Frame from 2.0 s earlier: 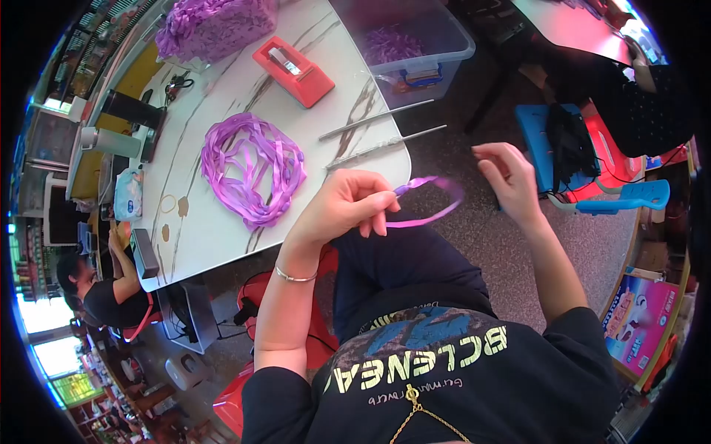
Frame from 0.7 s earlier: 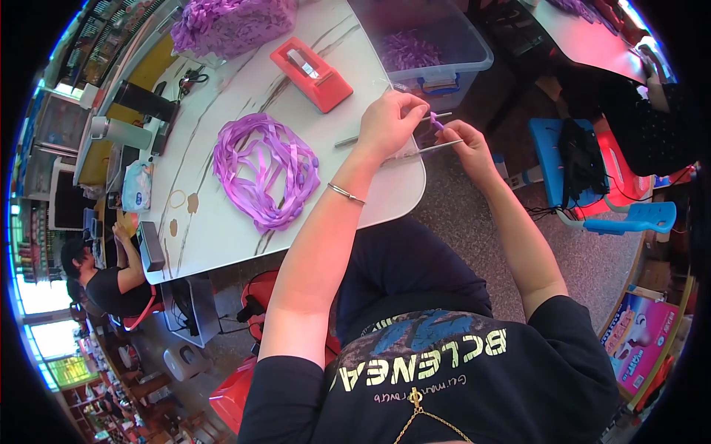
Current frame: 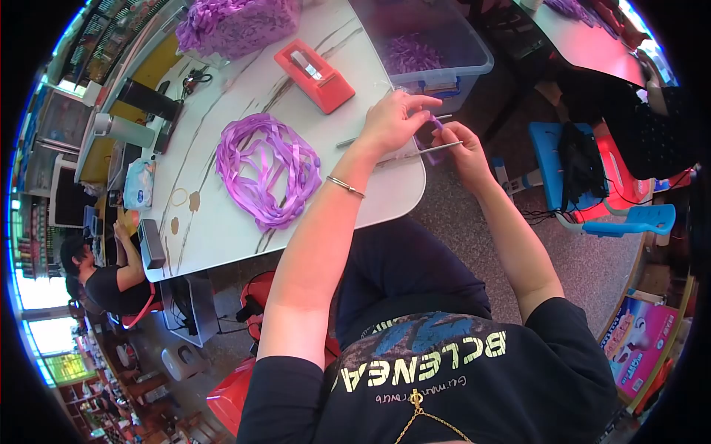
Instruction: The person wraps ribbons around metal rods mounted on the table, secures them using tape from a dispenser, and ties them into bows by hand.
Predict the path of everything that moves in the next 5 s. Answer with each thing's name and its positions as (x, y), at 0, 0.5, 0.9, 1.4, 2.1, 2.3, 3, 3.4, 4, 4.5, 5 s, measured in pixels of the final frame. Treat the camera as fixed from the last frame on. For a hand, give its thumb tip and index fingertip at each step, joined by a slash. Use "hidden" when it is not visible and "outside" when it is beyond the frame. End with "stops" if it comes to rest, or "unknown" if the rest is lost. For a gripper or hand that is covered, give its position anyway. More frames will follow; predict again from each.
purple ribbon: (435, 125) (432, 127) (432, 132) (429, 136) (453, 215) (453, 214) (452, 216) (463, 220) (414, 80) (431, 141) (435, 136)
left hand: (426, 113)/(431, 105) (422, 113)/(419, 112) (420, 106)/(422, 106) (430, 122)/(421, 121) (428, 118)/(420, 122) (427, 117)/(420, 120) (426, 118)/(422, 120) (426, 118)/(421, 122) stops
right hand: (445, 131)/(436, 135) (440, 134)/(432, 138) (440, 138)/(432, 142) (440, 159)/(434, 160) (470, 312)/(465, 312) (469, 310)/(464, 311) (466, 314)/(465, 311) (486, 334)/(479, 323) (390, 4)/(377, 11) (434, 162)/(433, 175) (463, 152)/(446, 149)

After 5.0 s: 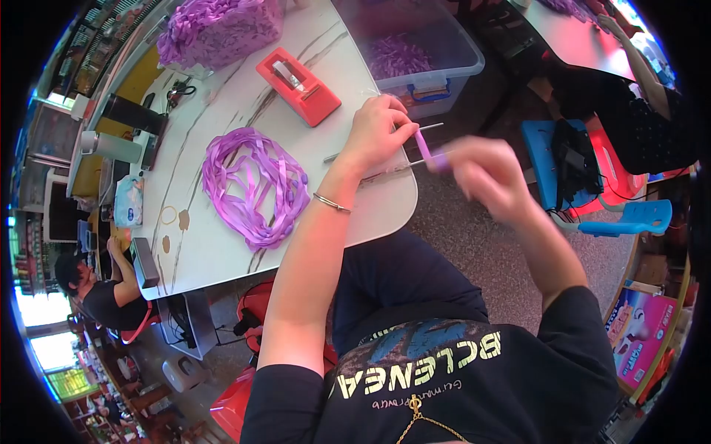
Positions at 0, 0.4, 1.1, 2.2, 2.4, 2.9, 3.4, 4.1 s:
purple ribbon: (425, 150) (420, 139) (424, 150) (420, 152) (421, 152) (419, 152) (425, 166) (426, 159)
left hand: (414, 129)/(406, 130) (405, 115)/(400, 118) (412, 129)/(418, 130) (398, 164)/(425, 177) (395, 164)/(426, 178) (396, 163)/(431, 174) (396, 164)/(430, 176) (400, 163)/(426, 175)
right hand: (457, 172)/(438, 167) (408, 103)/(405, 114) (432, 168)/(429, 171) (410, 82)/(404, 92) (311, 69)/(312, 72) (293, 75)/(298, 82) (316, 102)/(331, 106) (416, 144)/(429, 141)

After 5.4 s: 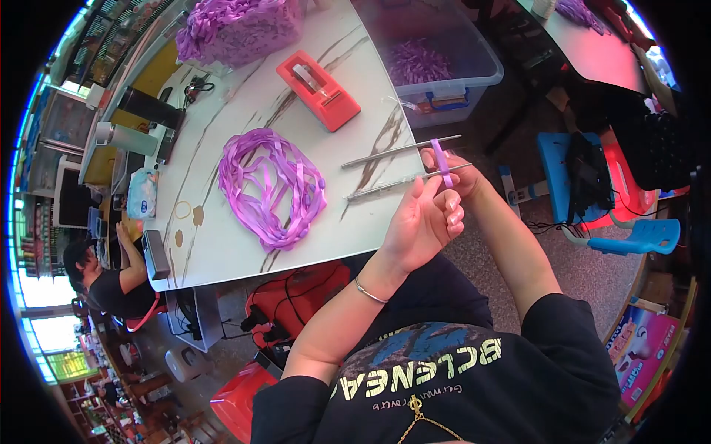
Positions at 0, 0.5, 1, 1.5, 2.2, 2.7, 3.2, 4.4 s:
purple ribbon: (441, 162) (443, 164) (442, 163) (442, 163) (442, 164) (442, 163) (441, 162) (499, 185)
left hand: (418, 175)/(459, 179) (418, 175)/(455, 175) (419, 175)/(452, 178) (419, 175)/(453, 176) (420, 175)/(448, 182) (420, 176)/(453, 181) (418, 180)/(456, 178) outside
right hand: (441, 154)/(426, 165) (456, 149)/(449, 158) (452, 149)/(445, 164) (435, 159)/(428, 167) (461, 145)/(456, 156) (447, 152)/(447, 160) (436, 154)/(430, 156) (493, 188)/(492, 190)

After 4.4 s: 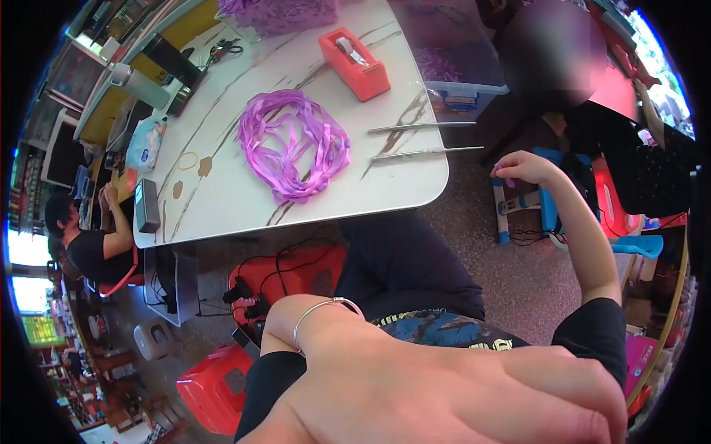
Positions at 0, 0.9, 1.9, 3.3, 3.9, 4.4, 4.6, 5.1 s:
left hand: (295, 404)/(489, 411) outside/(564, 422) outside unknown
right hand: (498, 176)/(496, 179) (409, 159)/(403, 151) (383, 180)/(384, 174) stops

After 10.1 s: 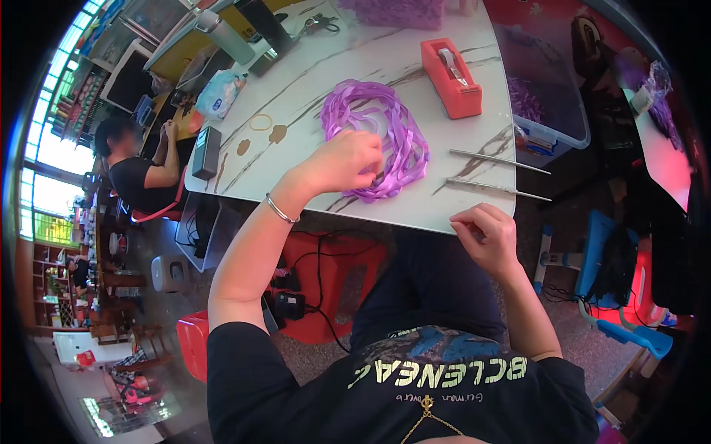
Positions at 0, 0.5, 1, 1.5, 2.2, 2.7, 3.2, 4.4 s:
purple ribbon: hidden hidden hidden hidden (283, 42) (575, 283) (549, 246) (538, 242)
left hand: (368, 175)/(370, 172) (363, 183)/(369, 177) (369, 185)/(369, 171) (361, 114)/(374, 109) unknown
right hand: (457, 224)/(459, 222) (458, 224)/(460, 221) (457, 224)/(459, 222) (459, 223)/(461, 223) (462, 224)/(464, 222) (584, 270)/(597, 223) (565, 231)/(562, 219) (557, 224)/(553, 217)

